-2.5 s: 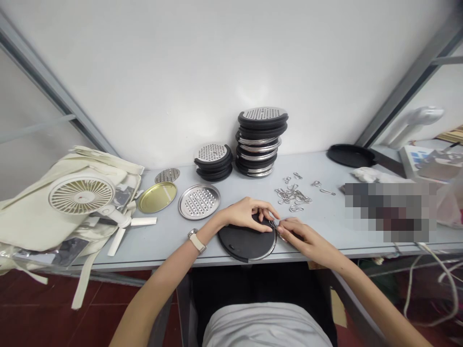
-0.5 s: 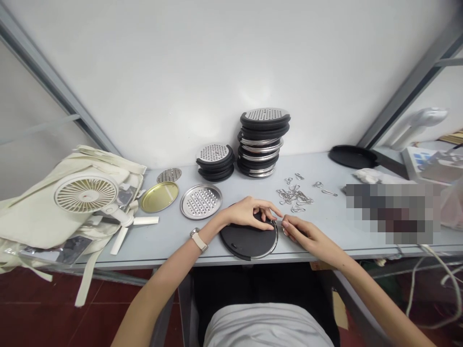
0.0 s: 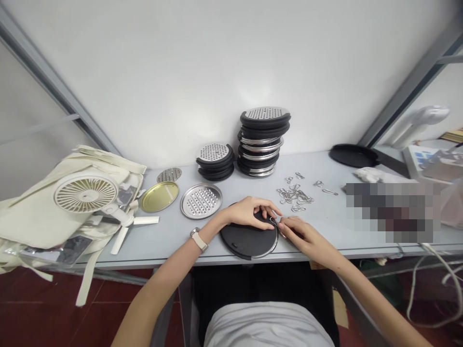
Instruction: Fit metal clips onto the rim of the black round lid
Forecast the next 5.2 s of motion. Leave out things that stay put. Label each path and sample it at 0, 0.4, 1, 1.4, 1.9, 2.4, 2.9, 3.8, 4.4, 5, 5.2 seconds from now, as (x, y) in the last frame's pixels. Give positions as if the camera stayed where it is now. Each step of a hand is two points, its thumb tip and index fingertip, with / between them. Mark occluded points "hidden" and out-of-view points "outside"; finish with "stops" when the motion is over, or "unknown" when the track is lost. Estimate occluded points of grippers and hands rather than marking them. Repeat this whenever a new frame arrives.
left hand: (274, 229)/(282, 216) (273, 230)/(282, 216) (273, 230)/(282, 218) (273, 230)/(280, 220) (274, 232)/(276, 222) (274, 232)/(276, 224) (274, 230)/(276, 220) (274, 231)/(277, 222) (274, 231)/(279, 222) (273, 231)/(276, 222) (273, 231)/(274, 221)

